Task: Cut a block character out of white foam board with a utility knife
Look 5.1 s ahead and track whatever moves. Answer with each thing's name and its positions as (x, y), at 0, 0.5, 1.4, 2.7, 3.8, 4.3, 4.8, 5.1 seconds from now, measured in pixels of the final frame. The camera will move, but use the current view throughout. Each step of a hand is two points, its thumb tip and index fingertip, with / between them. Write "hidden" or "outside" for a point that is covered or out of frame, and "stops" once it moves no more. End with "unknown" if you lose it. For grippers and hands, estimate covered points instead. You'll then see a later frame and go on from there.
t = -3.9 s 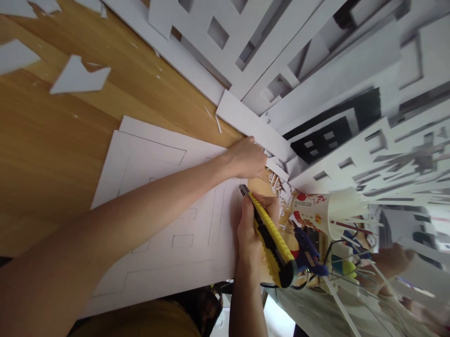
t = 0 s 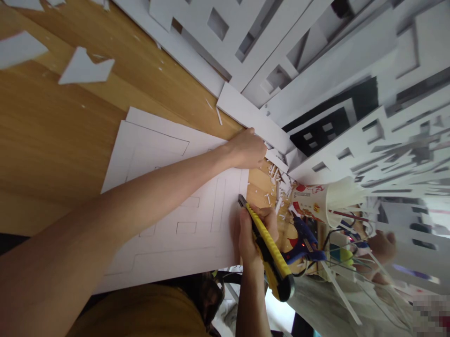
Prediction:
yellow and black utility knife: (267, 248) (267, 254) hidden (282, 240) (279, 245) (278, 247) (273, 246) (309, 281)
white foam board with traced character outline: (173, 205) (173, 205) (173, 205) (173, 205) hidden (174, 206) (173, 221) (188, 232)

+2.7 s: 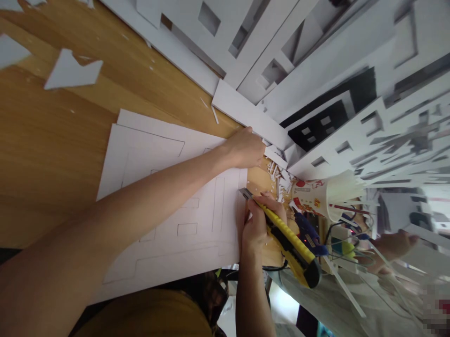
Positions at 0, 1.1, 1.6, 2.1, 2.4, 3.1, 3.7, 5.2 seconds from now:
yellow and black utility knife: (283, 238) (281, 243) (280, 245) (275, 244) (312, 278) (372, 330) outside (310, 294)
white foam board with traced character outline: (171, 207) hidden (170, 209) (169, 222) (180, 226) hidden hidden (179, 231)
right hand: (252, 199)/(252, 202) (252, 201)/(251, 203) (253, 202)/(252, 203) (261, 207)/(258, 199) (298, 228)/(295, 215) unknown

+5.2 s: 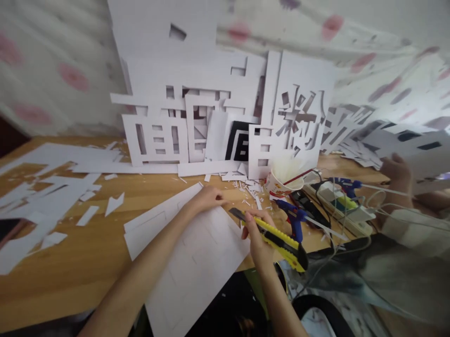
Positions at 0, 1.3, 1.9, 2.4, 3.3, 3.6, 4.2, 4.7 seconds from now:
yellow and black utility knife: (274, 239) (245, 223) (250, 229) (251, 230) (249, 229) (251, 231) (253, 232) (256, 238)
right hand: (246, 212)/(246, 213) (224, 210)/(226, 211) (228, 215)/(231, 214) (230, 218)/(230, 217) (227, 218)/(231, 217) (228, 221)/(231, 219) (230, 223)/(232, 221) (234, 227)/(236, 225)

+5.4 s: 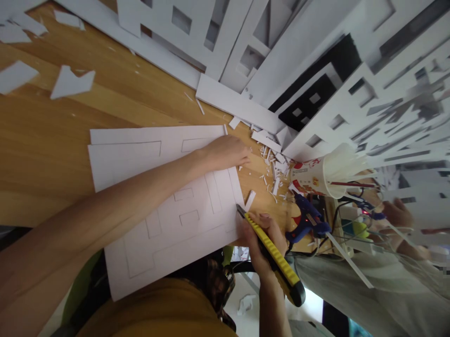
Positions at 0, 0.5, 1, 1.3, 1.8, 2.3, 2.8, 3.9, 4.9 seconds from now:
yellow and black utility knife: (271, 255) (275, 269) (277, 280) (278, 279) (290, 286) (275, 278) (277, 296) (225, 297) outside
white foam board with traced character outline: (167, 208) (167, 208) (167, 208) (168, 208) (176, 216) (177, 225) (172, 237) (163, 244) (167, 227)
left hand: (246, 159)/(238, 160) (247, 158)/(237, 161) (246, 159)/(238, 162) (248, 166)/(232, 168) (226, 178)/(227, 171) (229, 180)/(232, 173) (225, 188)/(228, 181) (202, 174)/(209, 168) (207, 158)/(208, 149)
right hand: (247, 222)/(247, 221) (249, 233)/(250, 231) (249, 241)/(253, 240) (251, 243)/(252, 242) (259, 244)/(257, 240) (259, 245)/(255, 238) (263, 262)/(256, 257) (221, 245)/(232, 254) (239, 278)/(253, 273)

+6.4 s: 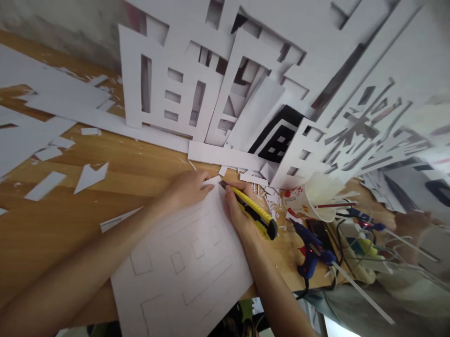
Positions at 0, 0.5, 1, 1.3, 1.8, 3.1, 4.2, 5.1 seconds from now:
yellow and black utility knife: (252, 210) (252, 210) (252, 210) (251, 210) (251, 210) (259, 217) (249, 213) (257, 216)
right hand: (229, 188)/(229, 187) (225, 190)/(225, 189) (225, 190)/(226, 188) (224, 190)/(224, 189) (224, 190)/(225, 189) (229, 195)/(230, 193) (224, 194)/(225, 195) (230, 196)/(232, 194)

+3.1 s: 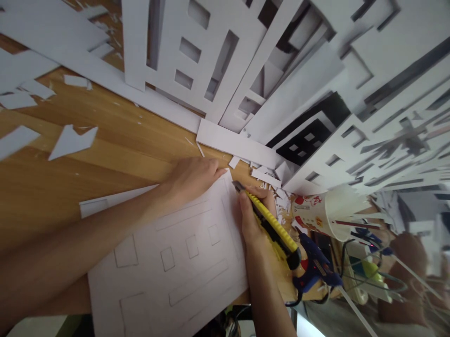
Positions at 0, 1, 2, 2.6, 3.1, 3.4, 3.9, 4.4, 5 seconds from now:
yellow and black utility knife: (269, 225) (259, 218) (267, 224) (258, 213) (259, 217) (261, 220) (259, 213) (257, 213) (254, 213)

